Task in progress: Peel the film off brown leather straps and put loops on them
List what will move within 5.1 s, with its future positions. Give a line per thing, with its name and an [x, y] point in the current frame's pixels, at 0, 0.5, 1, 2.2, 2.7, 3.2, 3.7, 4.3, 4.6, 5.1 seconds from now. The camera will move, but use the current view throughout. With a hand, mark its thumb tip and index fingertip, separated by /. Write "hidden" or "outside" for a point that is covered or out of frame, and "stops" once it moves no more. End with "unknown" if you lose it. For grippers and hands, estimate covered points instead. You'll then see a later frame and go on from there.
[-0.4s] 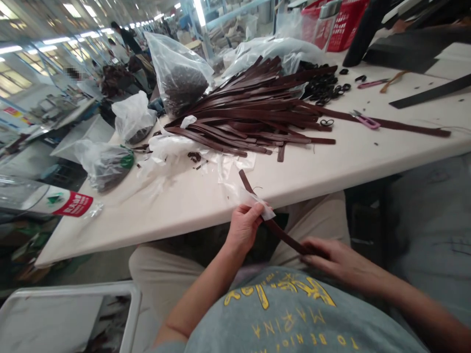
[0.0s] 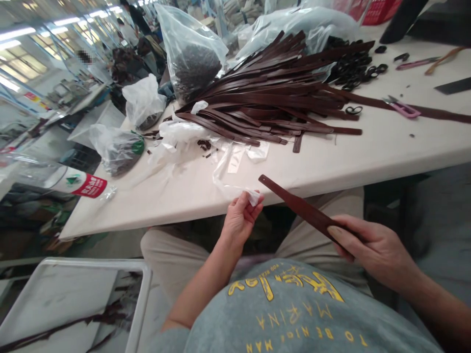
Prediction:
brown leather strap: [335, 231] [348, 251] [345, 252] [289, 236] [288, 240] [287, 242] [279, 240] [292, 208] [294, 205] [300, 222]
translucent plastic film sleeve: [230, 186] [227, 185] [231, 186] [264, 214] [261, 218] [275, 237] [264, 236] [287, 208] [290, 205] [305, 223]
left hand: [248, 188]/[250, 193] [247, 188]/[249, 191] [252, 189]/[253, 194] [286, 231]/[288, 228] [278, 226]/[282, 223] [267, 220]/[273, 220] [253, 215]/[257, 213] [225, 206]/[228, 209] [215, 203]/[222, 202] [241, 208]/[239, 201]
right hand: [324, 226]/[315, 226] [334, 247]/[324, 245] [328, 247]/[318, 244] unknown

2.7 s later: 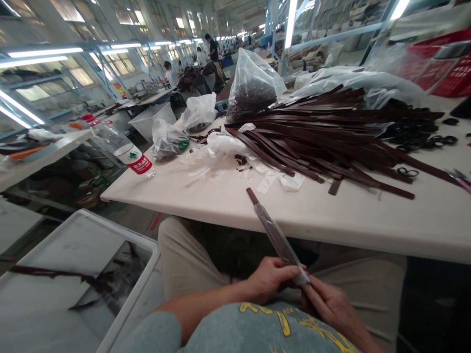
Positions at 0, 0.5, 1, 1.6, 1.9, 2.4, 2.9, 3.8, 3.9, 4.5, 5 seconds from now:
brown leather strap: [303, 280] [302, 282] [294, 276] [318, 248] [320, 245] [325, 264] [325, 257] [273, 244] [273, 243] [300, 236] [350, 250]
translucent plastic film sleeve: [281, 245] [293, 271] [284, 266] [314, 248] [317, 246] [340, 271] [345, 263] hidden hidden hidden [373, 264]
small brown leather loop: hidden hidden hidden hidden hidden hidden hidden hidden hidden [243, 159] [268, 206]
left hand: [298, 261]/[299, 261] [287, 251]/[291, 253] [274, 240]/[278, 240] [250, 220]/[249, 225] [242, 214]/[245, 216] [265, 228]/[263, 222] [267, 227]/[268, 233] [268, 248]/[261, 245] [269, 248]/[261, 248] [241, 164]/[244, 164] [269, 202]/[269, 204]
right hand: [302, 286]/[302, 299] [300, 286]/[306, 305] [287, 271]/[284, 274] [327, 252]/[321, 243] [329, 252]/[323, 240] [264, 233]/[263, 227] [276, 233]/[271, 228] [277, 240]/[273, 247] [277, 240]/[273, 247] [289, 231]/[284, 232] [297, 220]/[293, 222]

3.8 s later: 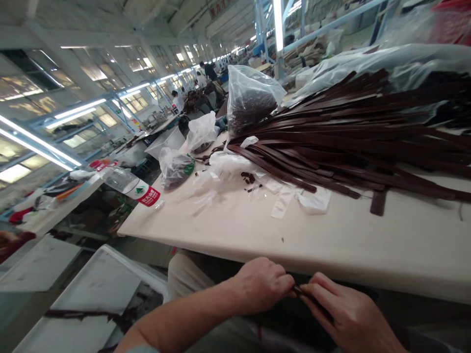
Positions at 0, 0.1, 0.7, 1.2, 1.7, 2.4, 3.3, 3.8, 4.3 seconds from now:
brown leather strap: [303, 292] [302, 291] [340, 286] [440, 331] outside outside [346, 316] [328, 310] [333, 315]
small brown leather loop: hidden hidden [249, 177] [286, 243] [301, 272] [296, 269] [293, 273] [307, 289] [315, 296]
left hand: [298, 297]/[287, 289] [298, 298]/[288, 295] [247, 183]/[252, 182] [285, 239]/[286, 237] [300, 268]/[302, 259] [298, 267]/[296, 260] [295, 268]/[291, 260] [307, 293]/[306, 280] [314, 295]/[312, 283]
right hand: [307, 291]/[304, 298] [307, 291]/[304, 298] [322, 277]/[314, 277] [331, 265]/[325, 267] [325, 287]/[319, 289] [318, 292]/[316, 285] [323, 309]/[321, 298] [324, 315]/[336, 340] [326, 321]/[340, 338]

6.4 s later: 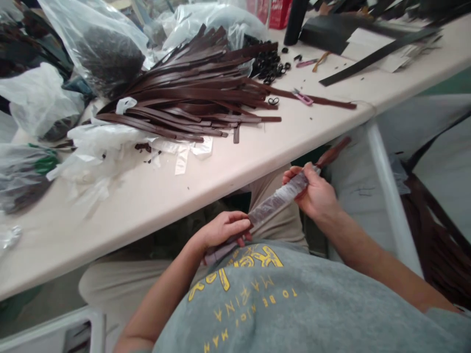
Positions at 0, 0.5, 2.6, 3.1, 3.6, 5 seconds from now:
brown leather strap: [271, 206] [280, 204] hidden hidden [233, 199] [260, 209]
small brown leather loop: hidden hidden hidden [140, 146] [145, 148] [203, 211]
left hand: [251, 223]/[251, 230] [215, 224]/[217, 216] [223, 230]/[217, 229] [140, 154]/[144, 152] [142, 146]/[146, 144] [206, 220]/[202, 200]

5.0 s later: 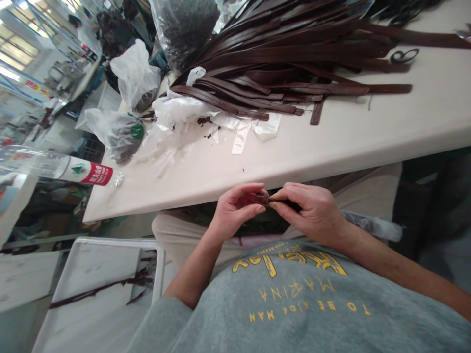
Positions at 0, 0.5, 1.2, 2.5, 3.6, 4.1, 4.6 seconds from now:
brown leather strap: [349, 219] [349, 218] [349, 222] [274, 214] [34, 281] hidden hidden
translucent plastic film sleeve: [372, 227] [370, 224] [372, 228] hidden [24, 285] hidden hidden
small brown leather loop: [264, 199] [262, 199] [269, 203] [282, 215] [110, 240] hidden hidden
left hand: [266, 210]/[264, 187] [260, 202]/[255, 195] [267, 208]/[264, 197] [278, 218]/[275, 208] outside unknown
right hand: [271, 202]/[270, 206] [269, 205]/[266, 203] [269, 207]/[272, 213] [277, 220]/[283, 225] unknown

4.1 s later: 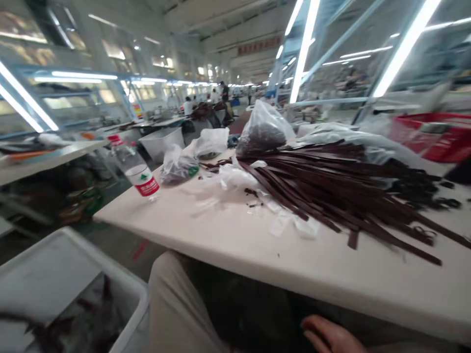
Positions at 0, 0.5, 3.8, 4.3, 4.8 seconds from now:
brown leather strap: hidden [283, 193] hidden hidden [344, 320]

